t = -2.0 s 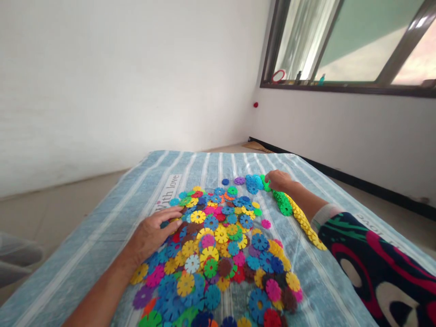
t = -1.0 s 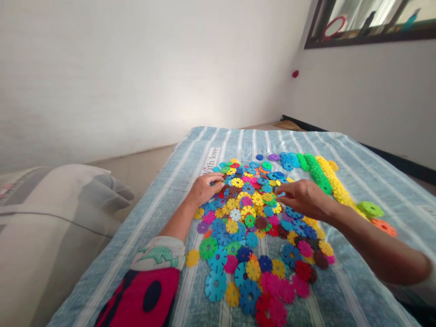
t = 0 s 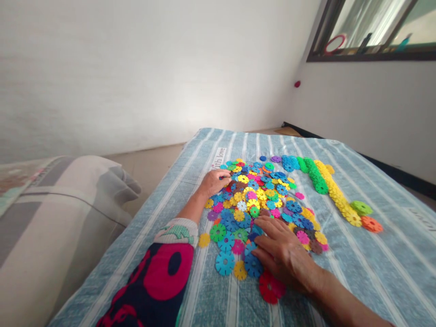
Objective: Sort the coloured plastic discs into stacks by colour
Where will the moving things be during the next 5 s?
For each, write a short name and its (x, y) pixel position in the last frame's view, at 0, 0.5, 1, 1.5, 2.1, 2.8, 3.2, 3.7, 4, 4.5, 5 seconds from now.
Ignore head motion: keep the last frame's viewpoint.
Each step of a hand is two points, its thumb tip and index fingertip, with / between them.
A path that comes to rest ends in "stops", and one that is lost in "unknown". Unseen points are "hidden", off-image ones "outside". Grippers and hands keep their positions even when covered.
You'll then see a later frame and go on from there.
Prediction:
right hand: (254, 250)/(258, 252) (252, 245)/(250, 242) (246, 245)/(244, 228) (246, 246)/(245, 231) (241, 253)/(242, 233) (255, 236)/(258, 234) (280, 212)/(276, 214) (257, 231)/(259, 228) (258, 232)/(258, 229) (291, 204)/(292, 209) (294, 211)/(291, 218)

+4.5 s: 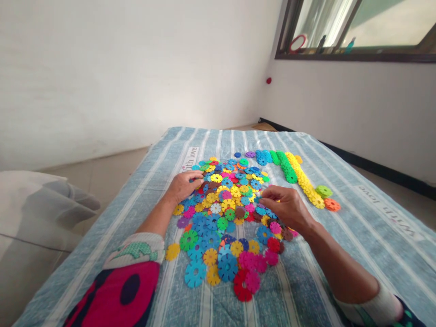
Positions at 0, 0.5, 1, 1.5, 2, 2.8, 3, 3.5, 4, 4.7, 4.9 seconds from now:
small teal disc: hidden (259, 210) (259, 210) (261, 212) (262, 212) (270, 157) stops
right hand: (262, 201)/(263, 205) (267, 207)/(265, 214) (267, 211)/(261, 213) (268, 211)/(263, 214) (269, 215)/(267, 215) (274, 160)/(271, 159) (271, 160)/(268, 159) (271, 158)/(266, 155) (266, 183)/(264, 185) (268, 229)/(267, 230) (268, 216)/(271, 218)

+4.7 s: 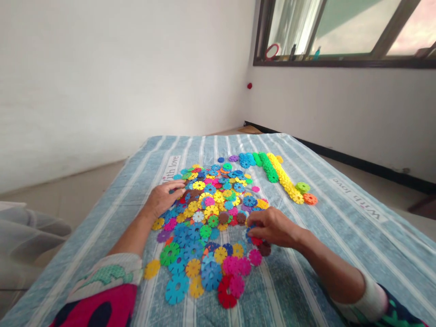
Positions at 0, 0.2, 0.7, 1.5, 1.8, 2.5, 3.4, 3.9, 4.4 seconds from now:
right hand: (252, 232)/(252, 234) (251, 220)/(254, 221) (254, 218)/(255, 223) (253, 258)/(258, 265) (242, 241)/(249, 250) (223, 244)/(228, 246) (225, 250)/(224, 238) (244, 208)/(247, 213) (243, 206)/(246, 216)

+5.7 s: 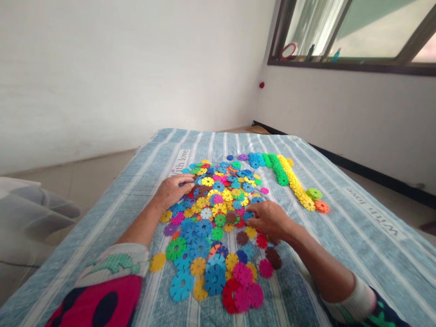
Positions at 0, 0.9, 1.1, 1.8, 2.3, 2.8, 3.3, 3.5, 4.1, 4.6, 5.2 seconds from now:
small blue-teal disc: (249, 217) (248, 213) (249, 213) (247, 211) (254, 201) (265, 160) (262, 160) stops
right hand: (249, 221)/(252, 222) (250, 215)/(250, 216) (250, 212)/(249, 214) (252, 212)/(248, 216) (256, 201)/(255, 204) (267, 164)/(266, 164) (264, 164)/(262, 164) (264, 164)/(262, 164) (266, 163)/(264, 162) (264, 168)/(263, 168) (264, 211)/(267, 224)

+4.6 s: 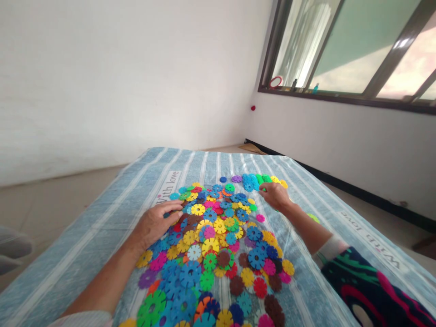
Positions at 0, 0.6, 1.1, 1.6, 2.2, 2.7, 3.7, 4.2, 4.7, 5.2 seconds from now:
left hand: (185, 213)/(184, 211) (185, 212)/(183, 210) (185, 216)/(184, 212) (184, 219)/(185, 214) (187, 221)/(188, 215) (193, 223)/(194, 215) (217, 263)/(220, 224) (202, 231)/(205, 216) (189, 222)/(194, 217) (203, 232)/(205, 220)
right hand: (260, 192)/(260, 191) (264, 246)/(268, 262) (262, 251)/(266, 265) (264, 255)/(260, 263) stops

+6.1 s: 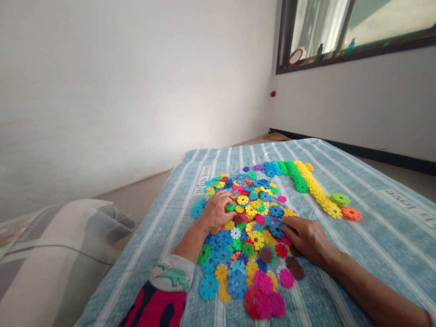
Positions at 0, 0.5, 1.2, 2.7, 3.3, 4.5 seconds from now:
green disc: (230, 206) (231, 197) (227, 192) (309, 186) (302, 184) (299, 188)
light blue disc: (198, 210) (198, 210) (198, 210) (205, 188) (201, 192) (199, 193)
left hand: (233, 214)/(232, 208) (231, 200)/(231, 204) (227, 194)/(228, 195) (208, 188)/(207, 187) (206, 190)/(204, 191) (200, 188)/(200, 188)
right hand: (282, 226)/(281, 232) (281, 225)/(282, 231) (281, 221)/(285, 231) (312, 188)/(307, 190) (308, 183)/(303, 184) (269, 209)/(266, 209)

